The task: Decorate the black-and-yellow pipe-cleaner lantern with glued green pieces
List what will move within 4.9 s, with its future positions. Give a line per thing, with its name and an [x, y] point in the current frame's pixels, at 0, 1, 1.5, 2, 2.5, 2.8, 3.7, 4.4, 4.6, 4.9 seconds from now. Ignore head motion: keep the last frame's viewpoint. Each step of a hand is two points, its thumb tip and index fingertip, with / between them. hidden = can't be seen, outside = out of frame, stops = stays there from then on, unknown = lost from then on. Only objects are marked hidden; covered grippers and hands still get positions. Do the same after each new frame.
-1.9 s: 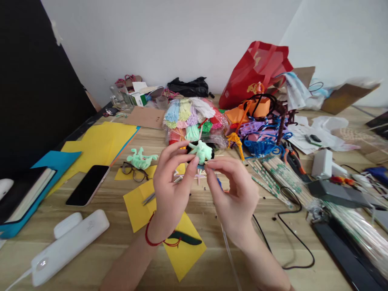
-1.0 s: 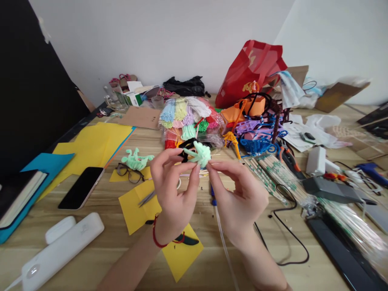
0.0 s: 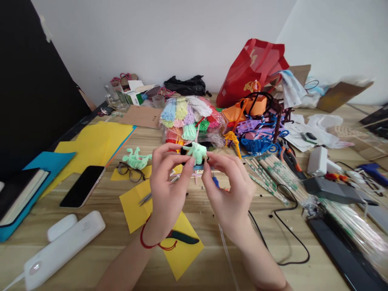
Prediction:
black-and-yellow pipe-cleaner lantern with green top: [195, 157] [198, 155] [195, 160] [190, 162] [166, 158] [172, 160] [181, 165] stops
short light-green pipe cleaner: hidden hidden hidden hidden hidden hidden [198, 158] [204, 163] [205, 161] [208, 159]
left hand: [192, 161]/[192, 164] [193, 161]/[193, 163] [186, 156]/[183, 163] [187, 157]/[183, 161] [163, 152]/[162, 154] [168, 152]/[168, 155] [207, 182]/[203, 143] [201, 172]/[198, 167] [202, 172]/[203, 173] [199, 175]/[207, 177]
right hand: [209, 165]/[204, 156] [208, 164]/[206, 163] [232, 159]/[227, 158] [235, 163]/[231, 162] [222, 163]/[224, 159] [194, 169]/[196, 164] [198, 169]/[198, 163] [205, 172]/[206, 164] [204, 168]/[209, 165] [208, 160]/[211, 155]

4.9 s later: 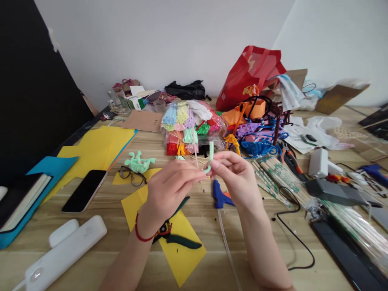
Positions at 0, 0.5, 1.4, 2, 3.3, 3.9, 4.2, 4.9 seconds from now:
short light-green pipe cleaner: [210, 162] [219, 164] [211, 170] [204, 169] [205, 170] [196, 168] stops
left hand: [201, 178]/[210, 179] [202, 178]/[207, 178] [202, 173]/[201, 176] [200, 170]/[201, 165] [197, 165]/[197, 168] [189, 164]/[187, 165] [185, 167]/[189, 174] [186, 165]/[192, 170]
right hand: [210, 163]/[213, 158] [221, 159]/[216, 163] [219, 165]/[214, 164] [207, 172]/[193, 166] [207, 162]/[213, 188] [202, 164]/[202, 186] [197, 171]/[207, 184] [198, 164]/[204, 183]

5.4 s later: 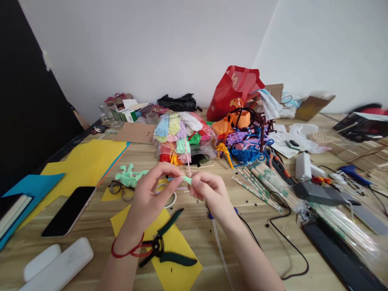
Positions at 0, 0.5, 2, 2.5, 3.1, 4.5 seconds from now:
short light-green pipe cleaner: [187, 179] [184, 192] [182, 185] [182, 180] [180, 178] [182, 171]
left hand: [181, 178]/[180, 177] [182, 193]/[185, 198] [176, 182]/[176, 192] [178, 179]/[179, 188] [174, 176]/[177, 181] [173, 172]/[175, 175]
right hand: [190, 181]/[195, 195] [185, 193]/[198, 201] [181, 188]/[178, 196] [185, 181]/[183, 193] [180, 182]/[178, 185] [228, 157]/[231, 153]

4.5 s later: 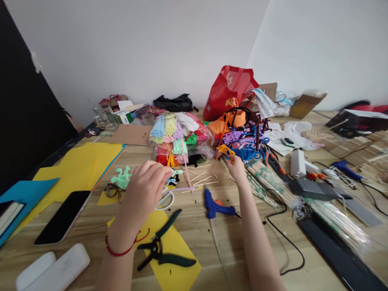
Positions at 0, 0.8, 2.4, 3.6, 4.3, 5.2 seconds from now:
short light-green pipe cleaner: [178, 172] [184, 184] [174, 219] [187, 190] [184, 191] [184, 183]
left hand: [169, 174]/[171, 176] [170, 188]/[182, 184] unknown
right hand: [225, 156]/[228, 152] [182, 175]/[197, 196] [195, 218]/[179, 213] [185, 192]/[188, 195] [185, 196]/[186, 187] [189, 186]/[189, 186]

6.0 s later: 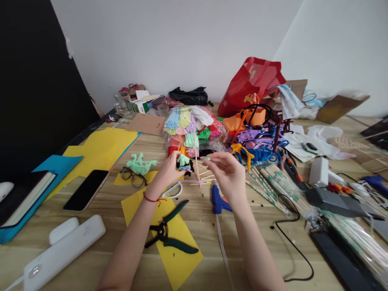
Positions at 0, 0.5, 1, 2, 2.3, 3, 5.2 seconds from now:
black-and-yellow pipe-cleaner lantern with green top: [184, 165] [195, 165] [201, 159] [192, 163] [196, 163] [195, 163] [202, 166]
short light-green pipe cleaner: [207, 159] [215, 155] [223, 162] [211, 168] [213, 167] [221, 163] [227, 165]
left hand: [188, 169]/[185, 157] [195, 172]/[190, 145] [193, 163]/[181, 150] [185, 168]/[190, 142] [188, 167]/[192, 142] [189, 166]/[194, 142] [192, 170]/[194, 173]
right hand: [204, 163]/[208, 159] [212, 167]/[213, 166] [218, 166]/[222, 166] [207, 174]/[213, 169] [210, 173]/[218, 169] [212, 174]/[222, 160] [238, 166]/[230, 163]

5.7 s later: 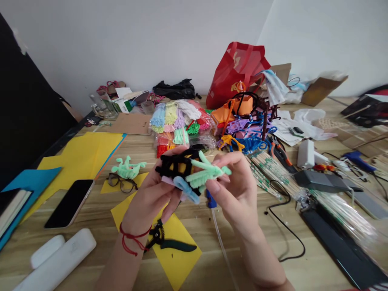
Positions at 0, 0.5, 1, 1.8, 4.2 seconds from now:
black-and-yellow pipe-cleaner lantern with green top: [189, 170] [188, 171] [180, 161] [166, 155] [167, 159]
blue hot glue gun: [212, 200] [212, 200] [212, 200] [233, 172] [248, 187]
right hand: [205, 180]/[217, 172] [207, 178]/[222, 176] [237, 155]/[222, 148] [230, 179]/[227, 180] [235, 195]/[226, 201]

